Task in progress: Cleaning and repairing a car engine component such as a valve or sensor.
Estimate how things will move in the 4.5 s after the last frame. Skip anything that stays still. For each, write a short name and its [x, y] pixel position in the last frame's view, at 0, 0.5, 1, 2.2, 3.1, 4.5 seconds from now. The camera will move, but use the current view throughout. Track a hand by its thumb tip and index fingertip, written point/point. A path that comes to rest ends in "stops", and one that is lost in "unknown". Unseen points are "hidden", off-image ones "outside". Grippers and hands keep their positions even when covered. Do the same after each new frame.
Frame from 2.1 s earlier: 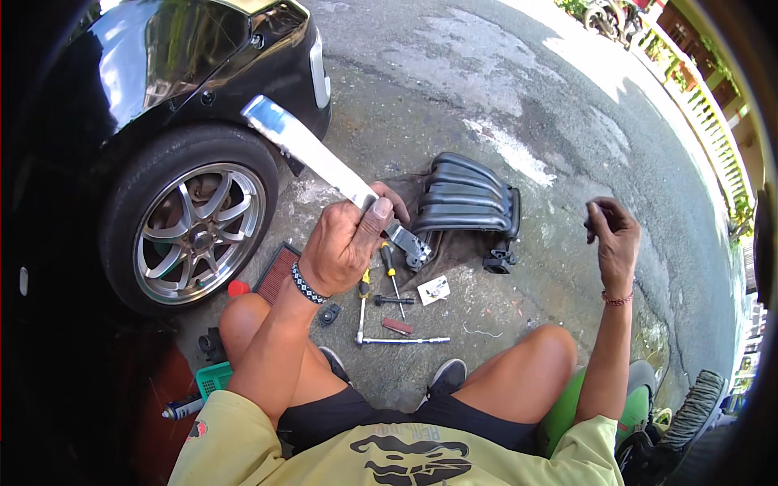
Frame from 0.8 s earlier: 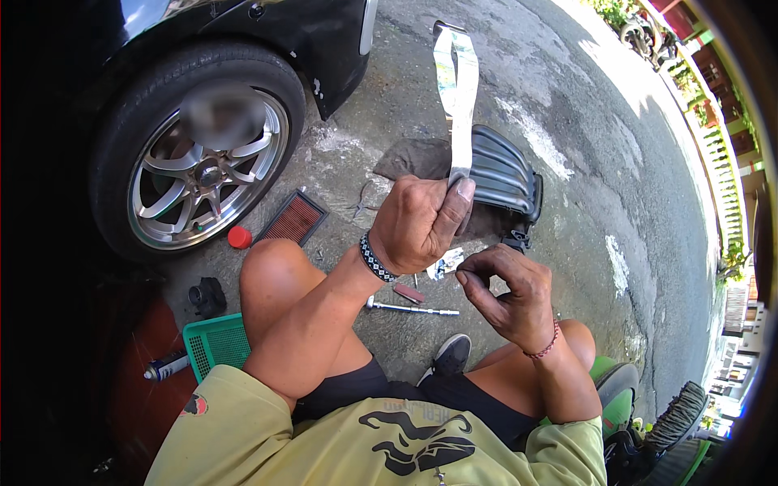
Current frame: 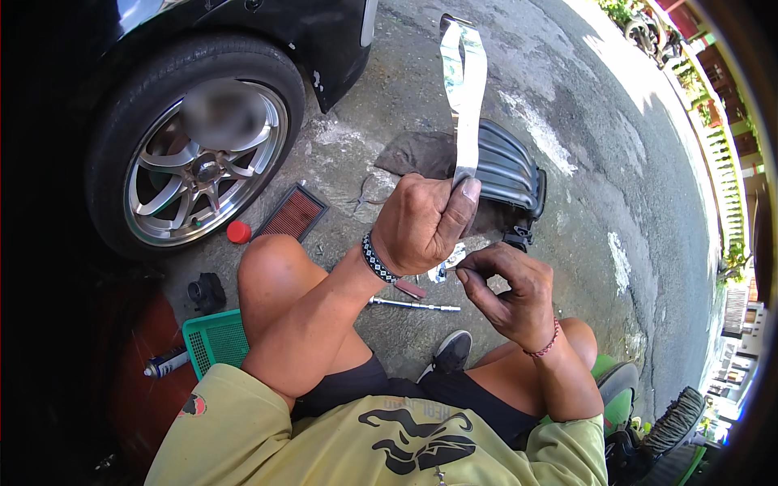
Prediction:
shiny metal strap wrench: [468, 119] [462, 118] [461, 119] [443, 117] stops
left hand: [479, 188]/[453, 214] [468, 180]/[449, 215] [472, 180]/[451, 214] [458, 158]/[453, 210] stops

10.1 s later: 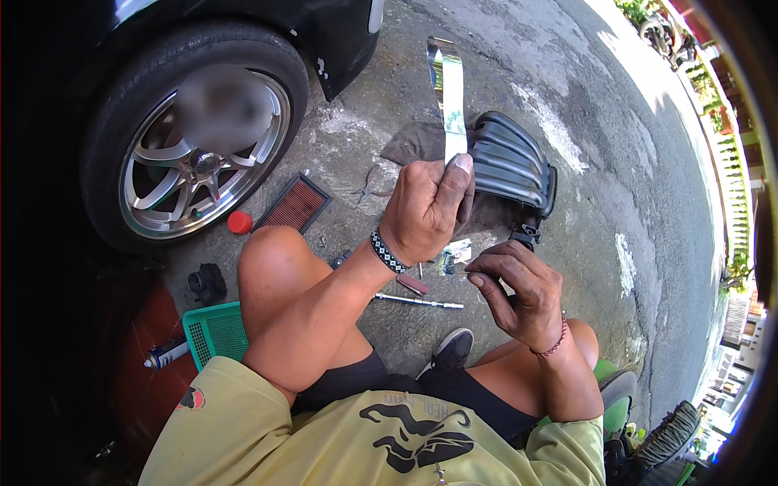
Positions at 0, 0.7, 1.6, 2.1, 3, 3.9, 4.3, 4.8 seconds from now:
shiny metal strap wrench: [453, 119] [450, 118] [455, 117] [448, 117] [399, 143] [389, 315] [393, 308] [406, 312]
small black pin tool: [468, 272] [463, 274] [468, 270] [461, 269] [541, 246] [589, 232] [597, 241] [604, 246]
left hand: [469, 157]/[461, 205] [468, 155]/[460, 204] [468, 159]/[461, 206] [468, 155]/[459, 203] [421, 162]/[415, 178] [393, 308]/[395, 312] [395, 308]/[396, 312] [349, 267]/[334, 262]
right hand: [473, 277]/[477, 265] [472, 279]/[473, 268] [475, 276]/[477, 262] [470, 278]/[467, 261] [555, 246]/[549, 242] [595, 237]/[590, 232] [602, 246]/[598, 241] [609, 252]/[606, 248]

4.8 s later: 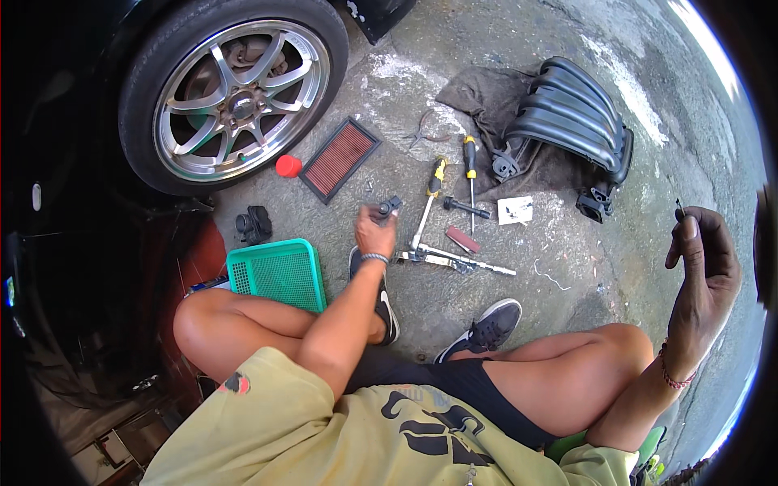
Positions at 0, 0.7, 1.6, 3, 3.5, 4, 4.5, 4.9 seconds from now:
small black pin tool: [680, 213] [630, 186] [588, 199] [574, 206] [580, 206] [571, 211] [576, 211] [568, 211]
black engine sensor valve: [387, 209] [448, 139] [550, 192] [542, 199] [538, 198] [538, 204] stops
left hand: [395, 214]/[380, 209] [452, 160]/[442, 127] [537, 208]/[546, 152] [524, 209]/[544, 152] [512, 189]/[542, 144] [513, 197]/[542, 147] [506, 188]/[542, 150] [505, 183]/[538, 148]
right hand: [685, 222]/[681, 216] [641, 196]/[637, 185] [597, 214]/[599, 201] [581, 217]/[585, 199] [588, 216]/[593, 201] [580, 220]/[582, 207] stops

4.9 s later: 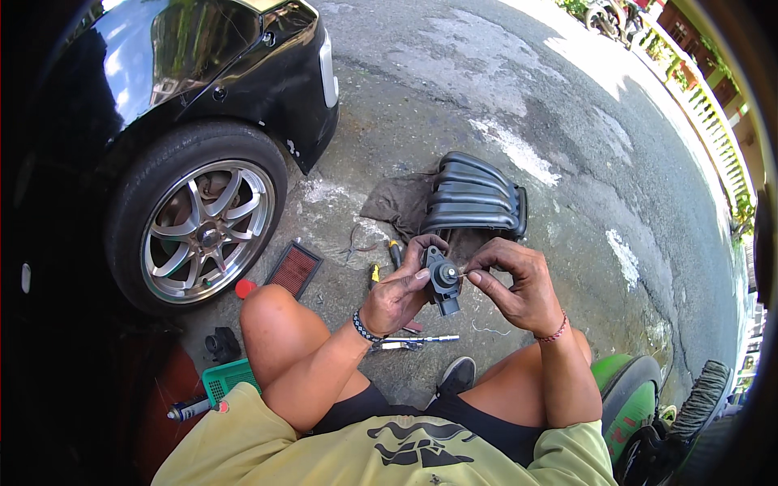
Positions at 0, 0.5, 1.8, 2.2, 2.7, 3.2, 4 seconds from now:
small black pin tool: [464, 273] [464, 274] [459, 276] [463, 271] [461, 272] [478, 248] [463, 252]
black engine sensor valve: [444, 278] [443, 278] [441, 279] [438, 279] [439, 277] [443, 258] [440, 258]
left hand: [424, 271]/[441, 243] [424, 270]/[442, 242] [422, 263]/[442, 243] [420, 265]/[439, 243] [419, 265]/[437, 242] [444, 278]/[423, 241] [446, 278]/[430, 244]
right hand: [472, 277]/[473, 269] [471, 276]/[472, 269] [467, 280]/[468, 271] [469, 275]/[471, 268] [469, 275]/[471, 268] [480, 253]/[483, 246] [471, 259]/[472, 250]

